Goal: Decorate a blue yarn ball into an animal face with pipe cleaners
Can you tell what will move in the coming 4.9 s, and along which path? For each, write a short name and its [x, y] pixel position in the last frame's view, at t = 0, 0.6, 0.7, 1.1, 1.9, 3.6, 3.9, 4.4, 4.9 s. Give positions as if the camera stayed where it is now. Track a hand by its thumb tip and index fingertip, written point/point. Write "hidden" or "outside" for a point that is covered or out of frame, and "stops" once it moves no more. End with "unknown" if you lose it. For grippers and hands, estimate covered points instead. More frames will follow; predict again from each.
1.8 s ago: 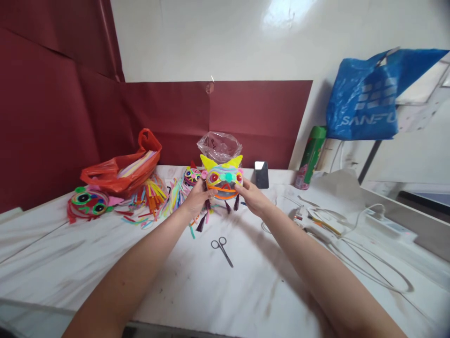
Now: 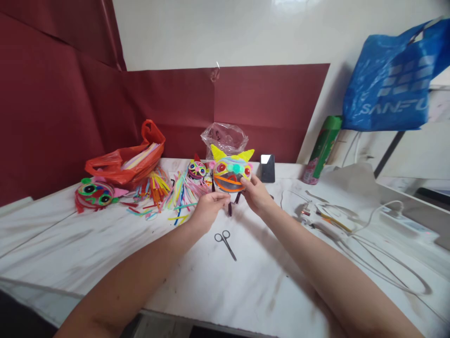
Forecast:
blue yarn ball animal head with yellow ears: [231, 173] [235, 168] [237, 167] [235, 170] [230, 175] [215, 180] stops
left hand: [231, 198]/[229, 197] [227, 201]/[224, 208] [223, 199]/[221, 203] [221, 194]/[220, 193] [217, 190]/[212, 179] [208, 188]/[209, 176] stops
right hand: [240, 178]/[238, 172] [243, 174]/[241, 171] [247, 171]/[243, 169] [247, 171]/[239, 171] [240, 178]/[236, 175] unknown

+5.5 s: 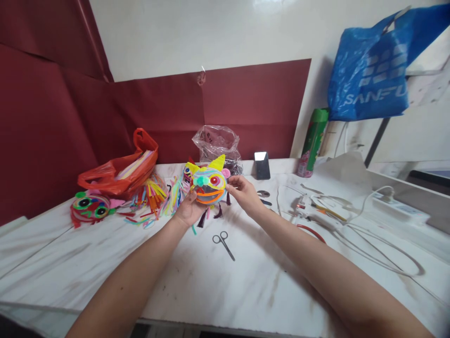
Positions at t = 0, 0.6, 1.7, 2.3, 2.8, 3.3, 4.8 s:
blue yarn ball animal head with yellow ears: [209, 183] [211, 185] [236, 174] [239, 163] [222, 175] [225, 177] [231, 186]
left hand: [197, 191]/[205, 183] [205, 197]/[207, 182] [212, 194]/[211, 198] [217, 209]/[217, 213] [219, 214]/[222, 215] [220, 213]/[223, 213] [219, 218]/[221, 221]
right hand: [224, 186]/[229, 182] [224, 191]/[221, 178] [248, 180]/[238, 170] [247, 169]/[240, 159] [223, 178]/[226, 174] [231, 172]/[232, 174] [226, 222]/[222, 220]

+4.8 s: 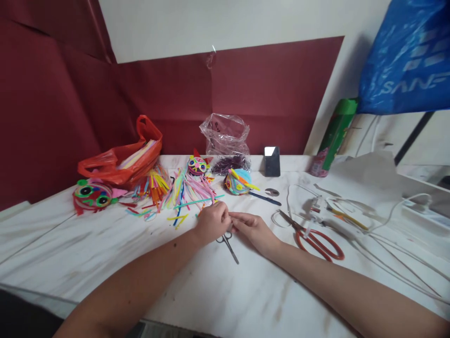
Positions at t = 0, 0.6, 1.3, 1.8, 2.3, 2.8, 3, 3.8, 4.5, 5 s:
small metal scissors: [229, 246] [229, 246] [229, 246] [229, 246] [229, 246] [229, 246] [229, 246] [229, 246] [219, 236] [171, 216]
left hand: [222, 215]/[225, 218] [233, 212]/[233, 214] [227, 210]/[229, 213] [237, 219]/[236, 220] [239, 219]/[235, 221] [239, 219]/[236, 220] [238, 222]/[235, 223] [233, 206]/[230, 212] [214, 240]/[217, 236] [168, 216]/[170, 218]
right hand: [231, 221]/[226, 218] [238, 216]/[232, 216] [238, 219]/[232, 213] [235, 217]/[240, 225] [236, 214]/[239, 225] [236, 216]/[239, 224] [234, 219]/[238, 226] [244, 205]/[246, 214] [247, 198]/[249, 199] [252, 196]/[255, 195]

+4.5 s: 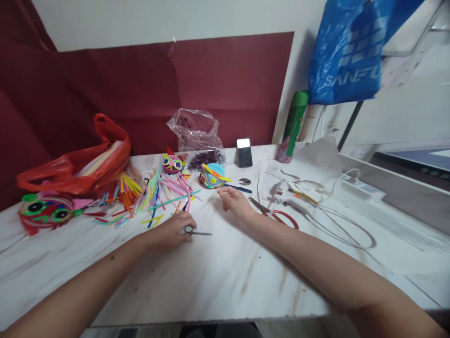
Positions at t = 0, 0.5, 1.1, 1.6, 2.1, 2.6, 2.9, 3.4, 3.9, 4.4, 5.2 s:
small metal scissors: [195, 232] [145, 221] [138, 225] stops
dark purple tassel with yellow tab: [186, 205] [186, 205] [186, 205] [186, 205] [186, 205] [198, 211] [206, 216] [218, 241] [214, 235] [220, 219] [206, 224]
left hand: [190, 237]/[194, 233] [142, 222]/[145, 223] [220, 258]/[228, 228] [227, 232]/[224, 208] [210, 223]/[211, 216] [167, 192]/[168, 196] [195, 206]/[198, 210] [202, 222]/[202, 228] [206, 229]/[207, 233] [200, 216]/[200, 219] [201, 219]/[201, 216]
right hand: [217, 192]/[220, 193] [222, 190]/[226, 189] [230, 179]/[234, 175] [231, 178]/[235, 175] [222, 192]/[224, 190] [219, 198]/[221, 197] [206, 205]/[206, 221] [205, 224]/[206, 223] [201, 221]/[209, 222] [209, 210]/[214, 210] [203, 224]/[205, 224]

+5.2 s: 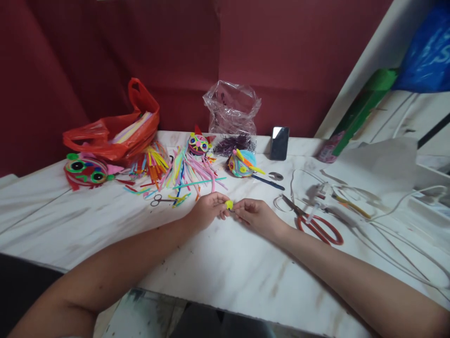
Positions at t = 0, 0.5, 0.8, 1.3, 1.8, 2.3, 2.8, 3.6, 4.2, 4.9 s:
blue yarn ball animal head with yellow ears: [242, 163] [242, 163] [242, 163] [242, 163] [242, 163] [242, 163] [242, 163] [242, 158] [251, 160] [256, 160]
dark purple tassel with yellow tab: [234, 212] [237, 211] [233, 212] [235, 217] [236, 215] [206, 182] hidden hidden hidden hidden
left hand: [230, 207]/[228, 203] [220, 199]/[216, 191] [231, 210]/[227, 201] [233, 204]/[233, 203] [229, 202]/[224, 205] [206, 161]/[202, 164] [230, 162]/[230, 141] [240, 162]/[233, 150] [250, 171]/[245, 150] [256, 165]/[246, 145]
right hand: [232, 211]/[232, 212] [241, 198]/[241, 200] [233, 207]/[233, 209] [234, 208]/[236, 211] [239, 197]/[245, 204] [241, 192]/[246, 205] [235, 200]/[240, 208] [231, 200]/[235, 206] stops

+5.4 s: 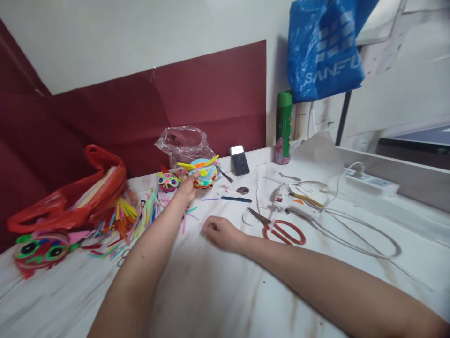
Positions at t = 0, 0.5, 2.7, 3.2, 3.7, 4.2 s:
blue yarn ball animal head with yellow ears: [202, 173] [186, 202] [175, 204] [180, 208] [180, 206] hidden
left hand: [202, 171]/[198, 168] [174, 203]/[182, 194] [173, 218]/[174, 198] [176, 224]/[176, 198] [173, 221]/[179, 202] unknown
right hand: [204, 230]/[205, 233] [193, 213]/[199, 187] [215, 188]/[222, 195] [201, 203]/[206, 207] [200, 208]/[207, 213] [209, 199]/[212, 201]

